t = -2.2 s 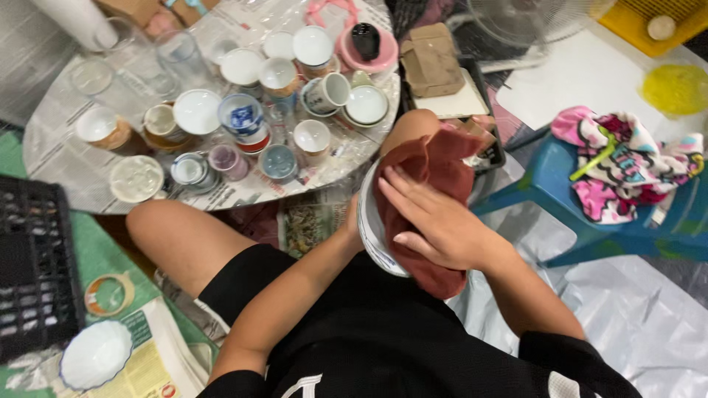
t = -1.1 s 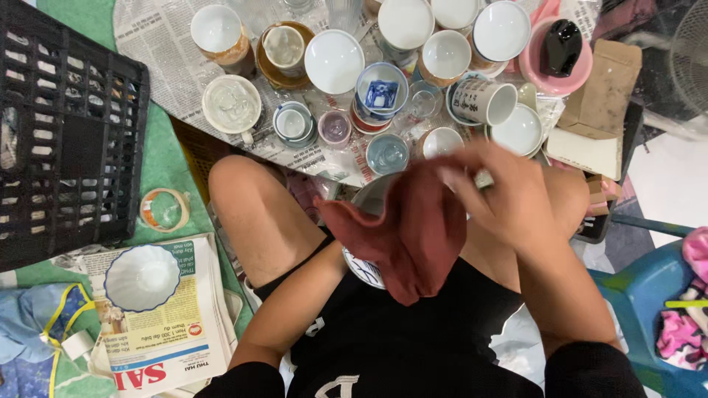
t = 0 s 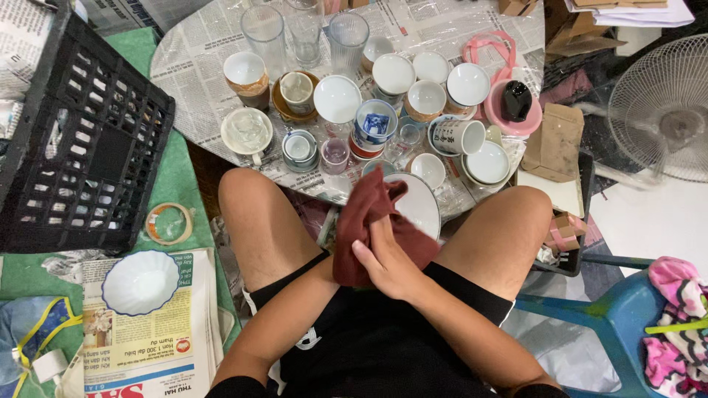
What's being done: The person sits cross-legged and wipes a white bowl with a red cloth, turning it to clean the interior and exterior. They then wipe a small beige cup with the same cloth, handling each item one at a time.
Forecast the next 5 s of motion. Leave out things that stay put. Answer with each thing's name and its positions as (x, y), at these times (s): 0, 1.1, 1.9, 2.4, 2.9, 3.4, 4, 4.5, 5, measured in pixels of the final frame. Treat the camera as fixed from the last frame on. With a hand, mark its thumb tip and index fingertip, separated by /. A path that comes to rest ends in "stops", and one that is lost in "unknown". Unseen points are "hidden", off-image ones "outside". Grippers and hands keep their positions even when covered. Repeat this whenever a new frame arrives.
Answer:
large white bowl with dark line pattern: (396, 219) (367, 214) (381, 201) (361, 210) (377, 215) (372, 213) (380, 219) (373, 200) (379, 189)
red cloth: (376, 229) (368, 232) (368, 224) (359, 240) (385, 232) (385, 238) (384, 227) (383, 211) (392, 206)
left hand: (347, 194)/(393, 175) (321, 267)/(329, 205) (351, 209)/(357, 181) (345, 207)/(379, 172) (350, 251)/(352, 198) (357, 216)/(400, 181) (338, 209)/(379, 179) (345, 195)/(380, 180) (342, 193)/(376, 186)
right hand: (354, 246)/(367, 199) (338, 307)/(336, 222) (347, 225)/(362, 174) (343, 299)/(344, 232) (353, 259)/(351, 200) (369, 289)/(374, 241) (369, 253)/(360, 207) (360, 256)/(351, 211) (360, 238)/(355, 204)

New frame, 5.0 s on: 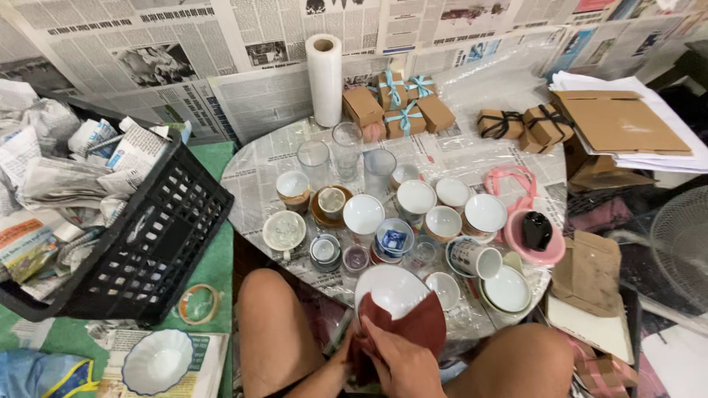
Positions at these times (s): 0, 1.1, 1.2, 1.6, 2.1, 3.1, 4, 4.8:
large white bowl with dark line pattern: (395, 304) (374, 334) (374, 332) (374, 390) (356, 369) (360, 323) (368, 329) (394, 340)
red cloth: (403, 328) (412, 388) (410, 385) (415, 361) (395, 355) (385, 344) (389, 330) (438, 314)
left hand: (358, 304)/(394, 301) (338, 320)/(360, 315) (340, 312)/(358, 312) (362, 338)/(370, 331) (344, 322)/(358, 317) (330, 308)/(335, 291) (336, 330)/(342, 309) (374, 335)/(378, 306)
right hand: (368, 357)/(367, 321) (384, 376)/(388, 331) (379, 379)/(384, 333) (375, 357)/(391, 297) (361, 345)/(373, 290) (392, 333)/(397, 294) (399, 325)/(393, 305) (422, 337)/(434, 326)

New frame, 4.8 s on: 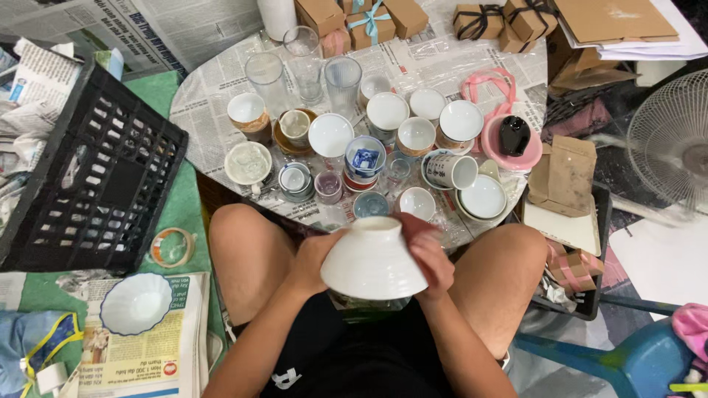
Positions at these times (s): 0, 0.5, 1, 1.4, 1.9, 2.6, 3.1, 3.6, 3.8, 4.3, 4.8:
large white bowl with dark line pattern: (374, 261) (364, 274) (373, 275) (363, 278) (372, 261) (370, 258) (373, 264) (372, 262) (375, 268) (373, 286) (384, 258)
red cloth: (418, 232) (376, 223) (403, 234) (393, 232) (389, 223) (391, 220) (398, 219) (405, 233) (403, 227) (376, 225) (410, 222)
left hand: (354, 258)/(356, 230) (355, 268)/(359, 251) (357, 259)/(351, 230) (356, 264)/(360, 243) (361, 259)/(368, 245) (351, 257)/(352, 246) (356, 254)/(355, 240) (355, 260)/(356, 237) (357, 263)/(359, 245) (357, 266)/(362, 252) (356, 254)/(353, 229)
right hand: (402, 255)/(413, 244) (385, 250)/(389, 232) (402, 253)/(408, 241) (391, 264)/(400, 252) (392, 252)/(400, 229) (394, 247)/(404, 233) (395, 247)/(403, 229) (399, 257)/(409, 248) (402, 255)/(410, 246) (392, 259)/(399, 242) (408, 241)/(420, 231)

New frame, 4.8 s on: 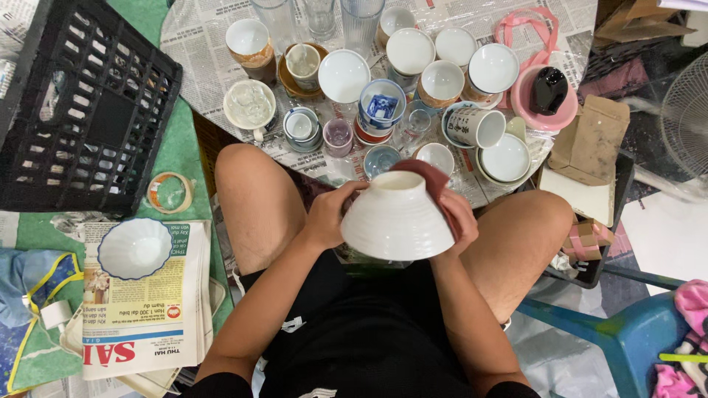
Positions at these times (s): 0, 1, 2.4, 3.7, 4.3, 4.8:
large white bowl with dark line pattern: (397, 220) (390, 214) (379, 223) (382, 209) (380, 195) (387, 204)
red cloth: (429, 184) (421, 182) (428, 204) (418, 188) (401, 217) (423, 178)
left hand: (368, 213)/(366, 187) (367, 219)/(368, 202) (365, 217)/(364, 190) (360, 204)/(358, 184) (358, 204)/(365, 205) (359, 205)/(358, 176)
right hand: (426, 204)/(440, 193) (419, 201)/(426, 185) (411, 219)/(419, 213) (407, 202)/(420, 195) (401, 195)/(406, 179) (418, 197)/(423, 186)

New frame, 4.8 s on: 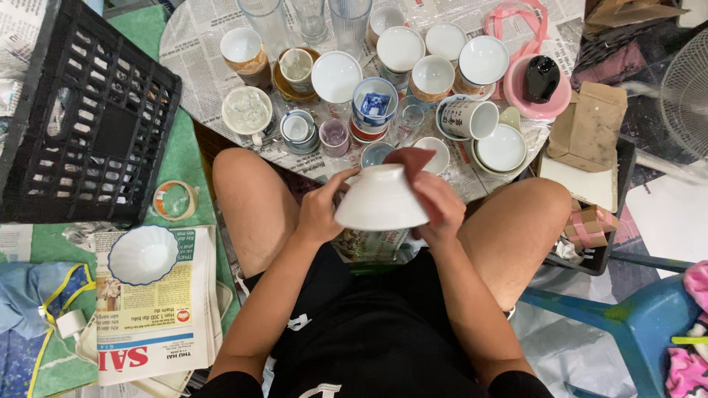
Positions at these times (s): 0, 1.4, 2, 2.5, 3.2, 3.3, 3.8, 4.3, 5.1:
large white bowl with dark line pattern: (382, 200) (382, 199) (377, 181) (373, 183) (355, 179) (357, 177) (360, 185) (361, 179) (367, 202)
red cloth: (416, 172) (401, 202) (445, 162) (364, 185) (363, 200) (367, 202) (473, 130) (288, 199) (318, 203)
left hand: (355, 202)/(352, 174) (354, 237)/(346, 165) (333, 181)/(352, 171) (326, 185)/(350, 176) (308, 185)/(333, 173) (306, 184)/(332, 175) (312, 185)/(334, 171) (319, 183)/(339, 169) (326, 191)/(340, 177)
right hand: (413, 191)/(416, 181) (411, 181)/(409, 175) (445, 158)/(439, 141) (353, 221)/(367, 182) (339, 252)/(328, 223) (360, 247)/(345, 221) (486, 126)/(490, 98) (293, 250)/(283, 189) (347, 177)/(351, 166)

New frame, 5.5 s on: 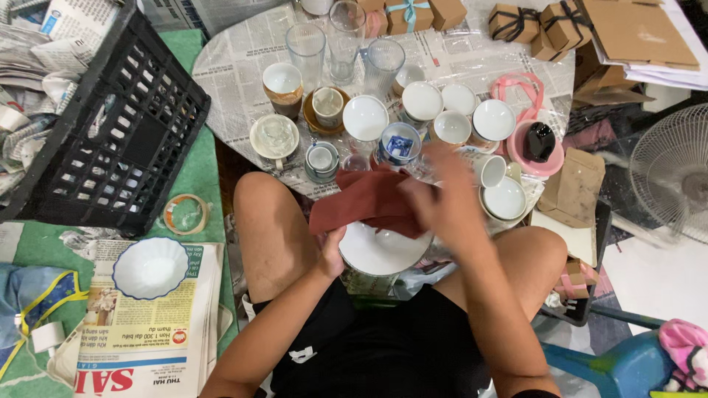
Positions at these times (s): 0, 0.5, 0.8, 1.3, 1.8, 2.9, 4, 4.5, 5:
large white bowl with dark line pattern: (383, 229) (375, 236) (363, 228) (347, 207) (359, 215) (362, 209) (379, 231) (381, 207) (393, 233)
red cloth: (374, 203) (373, 213) (390, 222) (377, 221) (384, 204) (373, 210) (398, 221) (400, 228) (437, 245)
left hand: (341, 230)/(350, 216) (341, 239)/(346, 212) (333, 245)/(339, 202) (308, 226)/(341, 211) (320, 221)/(342, 204) (315, 217)/(341, 199) (335, 233)/(355, 216) (354, 232)/(354, 202) (368, 247)/(379, 228)
right hand: (405, 183)/(424, 148) (393, 208)/(394, 191) (394, 219)/(400, 201) (364, 240)/(392, 208) (386, 202)/(408, 164) (359, 278)/(361, 243) (413, 203)/(410, 177) (411, 218)/(407, 212) (455, 222)/(439, 209)

